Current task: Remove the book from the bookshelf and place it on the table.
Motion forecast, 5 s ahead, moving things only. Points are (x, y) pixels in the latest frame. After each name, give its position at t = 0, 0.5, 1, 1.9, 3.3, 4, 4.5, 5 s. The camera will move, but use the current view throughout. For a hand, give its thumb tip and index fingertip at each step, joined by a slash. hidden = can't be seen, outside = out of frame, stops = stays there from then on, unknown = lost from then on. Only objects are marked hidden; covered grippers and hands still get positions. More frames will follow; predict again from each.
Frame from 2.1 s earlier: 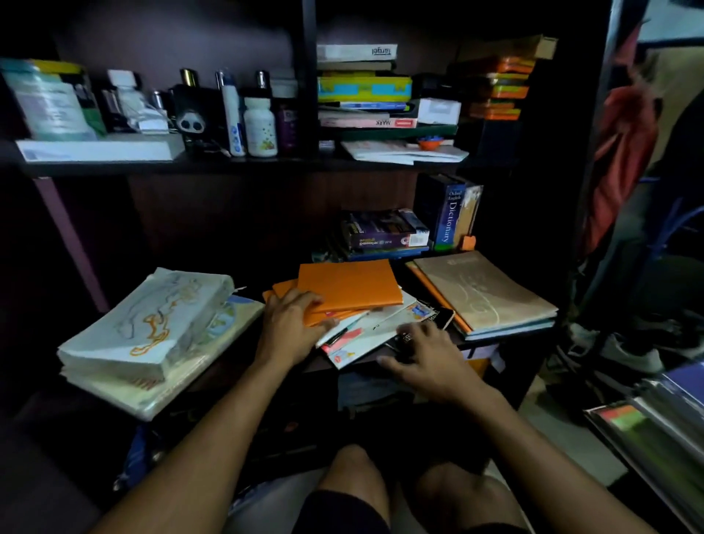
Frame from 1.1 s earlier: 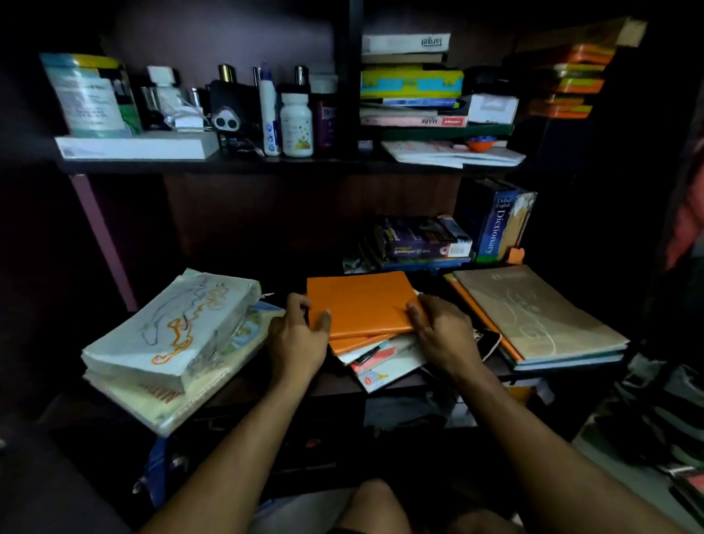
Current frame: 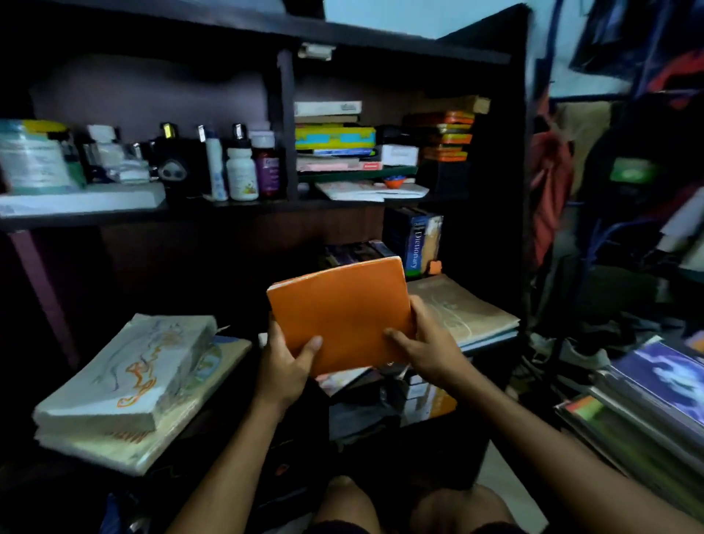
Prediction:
stack of orange notebooks: (343, 315) outside hidden hidden hidden hidden hidden hidden
white booklets with portrait photos: (336, 378) (336, 378) (335, 362) (334, 335) (327, 324) (330, 343) (336, 352) (326, 356)
left hand: (324, 332)/(282, 304) outside unknown
right hand: (384, 325)/(391, 298) outside unknown

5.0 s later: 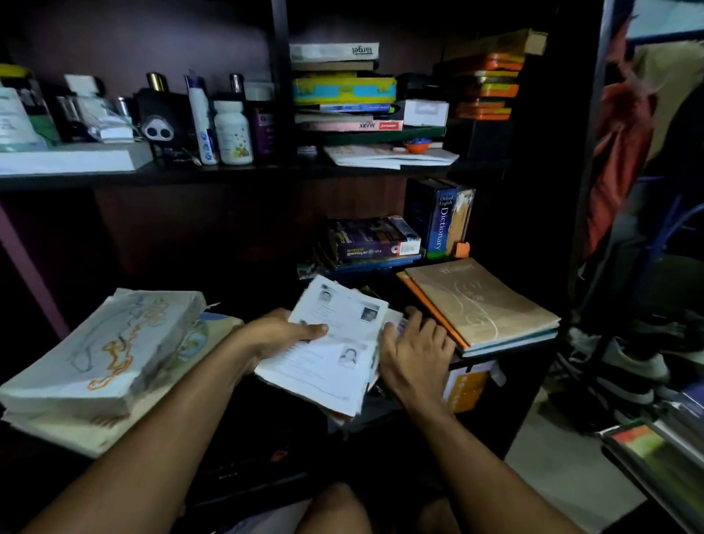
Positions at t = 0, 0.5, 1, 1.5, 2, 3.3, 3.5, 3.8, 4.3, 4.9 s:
white booklets with portrait photos: (328, 345) (303, 334) (249, 308) (264, 313) (243, 287) hidden hidden hidden hidden hidden
black dictionary with yellow flower: hidden (375, 347) (363, 300) (354, 270) (299, 294) (435, 375) outside hidden outside outside
left hand: (326, 332)/(318, 336) (293, 322)/(283, 315) (240, 310)/(228, 298) (258, 306)/(235, 291) (293, 303)/(247, 277) (429, 386)/(404, 350) (687, 466)/(654, 430) outside outside outside
right hand: (391, 324)/(409, 314) (388, 329)/(405, 324) (379, 314)/(379, 300) (371, 291)/(369, 269) (325, 302)/(340, 280) (444, 397)/(462, 370) outside outside outside outside

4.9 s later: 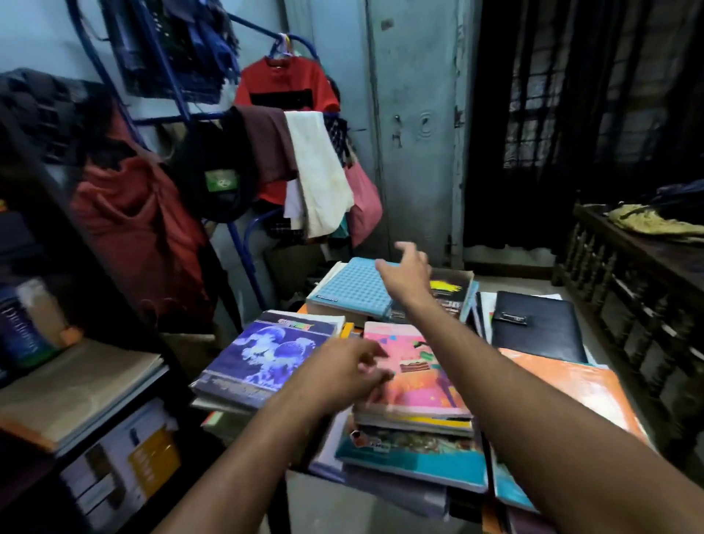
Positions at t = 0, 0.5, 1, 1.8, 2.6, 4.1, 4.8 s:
pair of thick blue dictionaries: (28, 322) (28, 322) (28, 322) (28, 322) (28, 322) outside outside
left hand: (392, 371)/(383, 360) outside outside outside outside outside outside
right hand: (378, 261)/(397, 248) outside outside/(3, 367) outside outside outside (25, 399)/(24, 366)

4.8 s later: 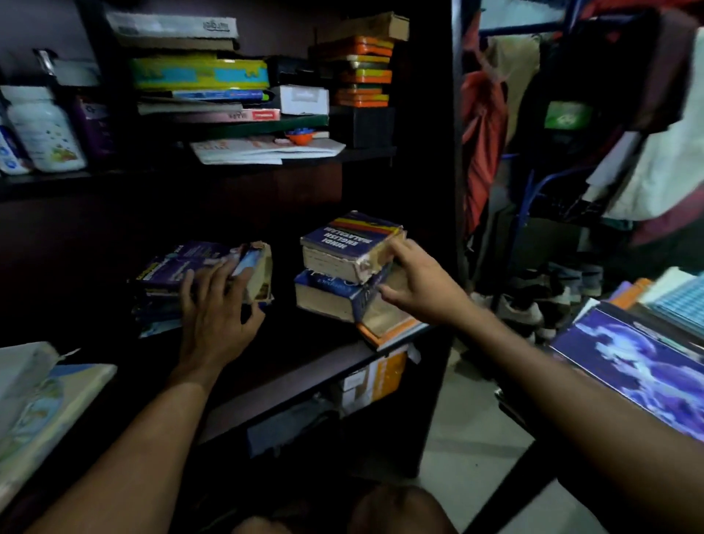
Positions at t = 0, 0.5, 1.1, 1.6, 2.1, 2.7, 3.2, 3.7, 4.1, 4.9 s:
tan notebook with swirl design: (387, 314) (387, 314) (409, 308) (402, 307) (417, 316) (499, 278) outside outside outside outside
orange notebook bundle with yellow edge: (387, 333) (387, 333) hidden hidden hidden (369, 298) (539, 227) outside outside outside
thick purple yearbook: (207, 270) (238, 274) (238, 274) (238, 274) (238, 274) (238, 274) (238, 274) hidden hidden hidden
pair of thick blue dictionaries: (348, 268) (365, 275) stops
left hand: (253, 307)/(244, 273) (396, 368)/(389, 316) (377, 353)/(388, 322) (377, 354)/(381, 317) (415, 387)/(398, 333) (391, 344)/(374, 283) outside outside outside outside
right hand: (379, 289)/(381, 259) (381, 386)/(384, 381) (406, 314)/(408, 331) (405, 318)/(407, 332) (409, 325)/(412, 327) (550, 302)/(563, 266) outside outside outside outside

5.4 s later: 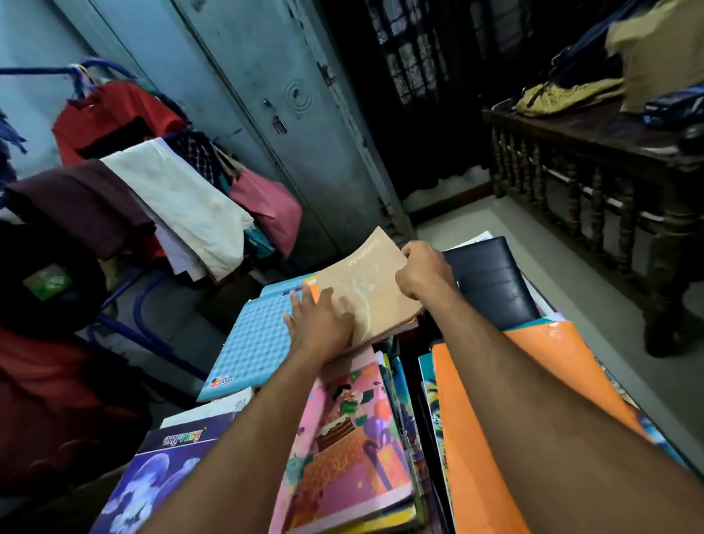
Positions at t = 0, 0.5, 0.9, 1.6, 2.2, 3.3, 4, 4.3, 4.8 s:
tan notebook with swirl design: (368, 290) (491, 272) (465, 285) stops
orange notebook bundle with yellow edge: (357, 336) (346, 308) (334, 304) (350, 300) (355, 298) stops
left hand: (345, 312)/(330, 293) (446, 321)/(448, 300) (397, 334)/(400, 288) (288, 319)/(288, 316) (248, 336)/(230, 355) (211, 376)/(181, 350) outside outside outside
right hand: (411, 273)/(405, 259) (416, 292)/(419, 282) (378, 272)/(388, 286) (392, 286)/(393, 276) (379, 285)/(394, 271) (283, 342)/(282, 314) outside outside outside

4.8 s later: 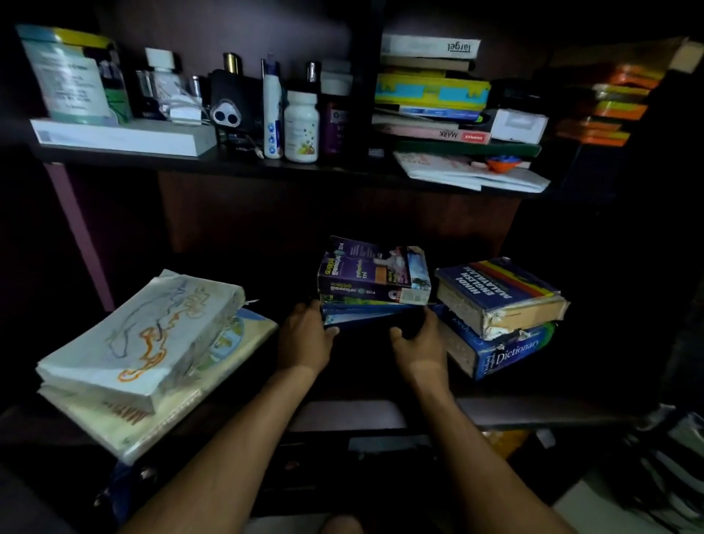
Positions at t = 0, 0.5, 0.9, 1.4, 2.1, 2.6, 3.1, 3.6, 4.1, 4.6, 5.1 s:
thick purple yearbook: (374, 270) (355, 290) (348, 311) (345, 340) hidden hidden hidden hidden hidden hidden hidden
teal green book: (368, 312) (348, 339) (352, 373) (352, 373) (352, 373) (352, 373) (352, 373) (352, 373) (352, 373) (490, 484) outside
left hand: (334, 326)/(321, 306) (354, 394)/(350, 379) (306, 322)/(290, 287) (334, 357)/(289, 358) unknown
right hand: (396, 325)/(420, 304) (369, 349)/(390, 327) (357, 456)/(386, 385) (369, 365)/(375, 381) outside unknown

